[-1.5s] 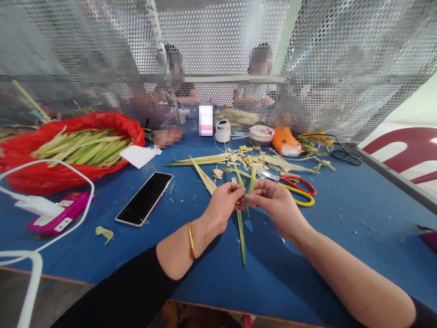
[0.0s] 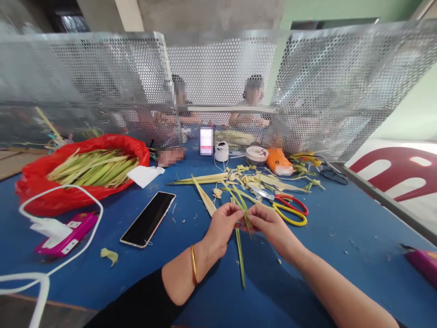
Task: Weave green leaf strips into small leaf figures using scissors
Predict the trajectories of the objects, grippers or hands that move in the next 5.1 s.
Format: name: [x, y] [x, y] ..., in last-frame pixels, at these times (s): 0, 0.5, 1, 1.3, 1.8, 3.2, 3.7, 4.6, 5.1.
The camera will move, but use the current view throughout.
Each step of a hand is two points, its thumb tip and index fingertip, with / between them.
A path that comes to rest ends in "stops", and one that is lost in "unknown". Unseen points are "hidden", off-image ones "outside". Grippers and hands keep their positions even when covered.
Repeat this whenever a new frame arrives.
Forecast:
bunch of green leaf strips: [243, 210] [252, 205] [205, 216] [204, 217] [221, 227] [212, 219] [216, 223] [215, 209] [215, 208]
single green leaf strip: [240, 250] [240, 250] [240, 250] [240, 250] hidden hidden [245, 182] [220, 206] hidden
left hand: [248, 210]/[242, 214] [252, 211]/[263, 201] [211, 173]/[216, 180] [212, 181]/[215, 186] [235, 196]/[239, 204] [208, 186]/[212, 196] [217, 191]/[222, 198] [210, 182]/[210, 192] [211, 183]/[214, 189]
right hand: [245, 215]/[250, 222] [255, 208]/[252, 211] [243, 244]/[239, 248] [237, 242]/[237, 248] [239, 197]/[239, 195] [225, 217]/[228, 229] [252, 193]/[251, 200] [230, 209]/[232, 225] [224, 216]/[219, 227]

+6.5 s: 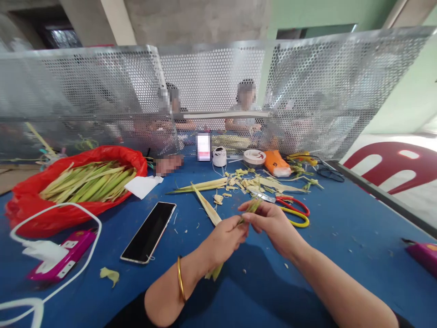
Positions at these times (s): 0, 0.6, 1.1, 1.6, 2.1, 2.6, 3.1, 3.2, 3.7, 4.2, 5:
bunch of green leaf strips: [236, 232] [238, 258] [235, 261] [226, 261] [212, 237] [209, 235] [216, 248] [216, 249] [221, 257] [217, 253] [211, 242]
red and yellow scissors: [286, 206] [286, 206] [286, 206] [286, 206] [279, 204] [293, 191] [306, 202] stops
thin white string: hidden hidden hidden hidden hidden hidden hidden hidden [254, 205] [240, 227] [239, 213]
left hand: [251, 219]/[252, 232] [251, 223]/[254, 232] [252, 227]/[255, 235] [250, 225]/[250, 233] [212, 196]/[216, 195] [213, 198]/[217, 198] [226, 207]/[229, 210] [228, 208]/[231, 211] [235, 215]/[240, 219] [229, 211]/[231, 214] [224, 202]/[226, 205]
right hand: [242, 213]/[241, 209] [244, 217]/[249, 221] [243, 216]/[247, 219] [241, 217]/[244, 220] [291, 210]/[286, 206] [298, 200]/[296, 195] [272, 200]/[272, 199] [264, 202]/[264, 202] [257, 208]/[260, 214] [255, 235]/[259, 245] [255, 215]/[252, 219]

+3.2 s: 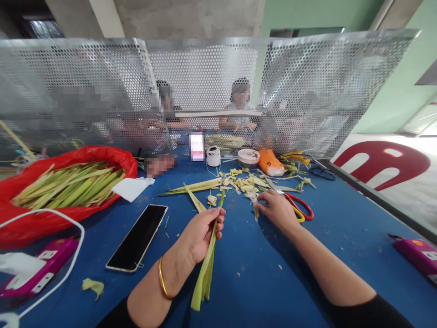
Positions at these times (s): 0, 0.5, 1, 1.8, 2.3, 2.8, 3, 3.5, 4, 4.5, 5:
bunch of green leaf strips: [208, 253] [214, 262] [210, 257] [203, 247] [194, 245] [204, 257] [206, 260] [210, 263] [211, 255] [210, 261] [242, 236]
thin white string: hidden [248, 205] [234, 229] [232, 215] [217, 220] [232, 229] [232, 232] [233, 240] [241, 215] [243, 218] [247, 227]
left hand: [221, 210]/[224, 213] [229, 217]/[233, 221] [222, 213]/[224, 216] [217, 204]/[219, 207] [212, 201]/[212, 204] [228, 212]/[228, 218] [229, 215]/[230, 221] [236, 221]/[235, 227] [229, 213]/[234, 216] [238, 220]/[237, 229] [248, 238]/[250, 246]
right hand: [258, 202]/[258, 203] [251, 209]/[254, 215] [249, 237]/[252, 247] [249, 216]/[246, 220] [261, 198]/[257, 189] [264, 212]/[261, 211] [259, 201]/[257, 202] [233, 234]/[230, 231] [247, 212]/[250, 219] [251, 218]/[248, 222] [247, 223]/[251, 230]

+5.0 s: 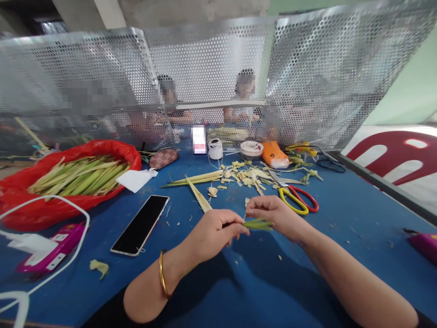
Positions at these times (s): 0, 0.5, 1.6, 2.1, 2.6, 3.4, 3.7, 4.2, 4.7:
bunch of green leaf strips: [239, 225] [227, 208] [219, 227] [208, 229] [200, 240] [206, 240] [205, 240] [223, 236] [205, 237]
thin white string: [244, 217] [232, 210] [247, 219] [235, 211] [235, 201] [231, 214] [231, 216] [250, 221] [236, 212]
left hand: [244, 227]/[247, 235] [226, 209]/[232, 216] [238, 230]/[243, 234] [231, 206]/[231, 206] [225, 201]/[228, 204] [231, 209]/[233, 207] [230, 209]/[234, 208] [243, 234]/[247, 238] [235, 210]/[236, 213]
right hand: [244, 213]/[249, 220] [241, 224]/[236, 231] [249, 202]/[251, 212] [241, 216]/[244, 225] [242, 212]/[245, 222] [242, 226]/[237, 236] [242, 232]/[234, 241] [250, 205]/[254, 217] [247, 215]/[246, 224]

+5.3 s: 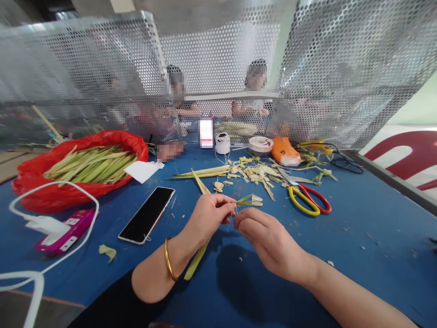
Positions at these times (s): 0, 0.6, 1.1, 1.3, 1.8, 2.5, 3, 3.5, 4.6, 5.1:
bunch of green leaf strips: [208, 239] [227, 234] [208, 232] [206, 235] [212, 240] [233, 235] [208, 240] [218, 256] [222, 251] [223, 256]
thin white string: [234, 212] [252, 222] [237, 212] [233, 210] [236, 214] [253, 221] [236, 209] [239, 218] [237, 218] [245, 220]
left hand: [238, 205]/[240, 206] [248, 237]/[254, 242] [236, 201]/[239, 200] [237, 202]/[238, 202] [239, 205]/[239, 208] [254, 239]/[252, 236] [235, 201]/[234, 199] [247, 211]/[241, 214] [243, 210]/[238, 207] [243, 211]/[240, 212]
right hand: [246, 230]/[237, 242] [254, 205]/[257, 218] [246, 221]/[243, 232] [246, 227]/[238, 236] [247, 232]/[243, 248] [251, 206]/[255, 216] [248, 220]/[244, 229] [242, 218]/[247, 231] [236, 218]/[234, 222] [243, 212]/[245, 218]

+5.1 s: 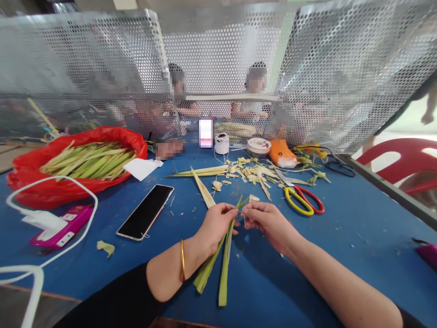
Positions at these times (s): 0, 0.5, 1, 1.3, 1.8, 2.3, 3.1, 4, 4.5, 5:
thin white string: [243, 218] [241, 214] [237, 214] [237, 213] [239, 213] [239, 212] [242, 215] [240, 213] [240, 213] [237, 210]
left hand: [241, 210]/[238, 210] [238, 217]/[244, 217] [234, 214]/[237, 215] [235, 214]/[237, 215] [239, 210]/[239, 214] [236, 214]/[240, 222] [240, 213]/[241, 220] [241, 210]/[241, 217] [241, 215]/[239, 213] [232, 211]/[237, 214]
right hand: [241, 210]/[243, 216] [241, 209]/[243, 215] [245, 213]/[237, 217] [245, 216]/[235, 218] [244, 211]/[236, 207] [242, 204]/[237, 198] [247, 203]/[245, 205] [244, 212]/[244, 218] [245, 210]/[242, 213] [245, 211]/[238, 209]

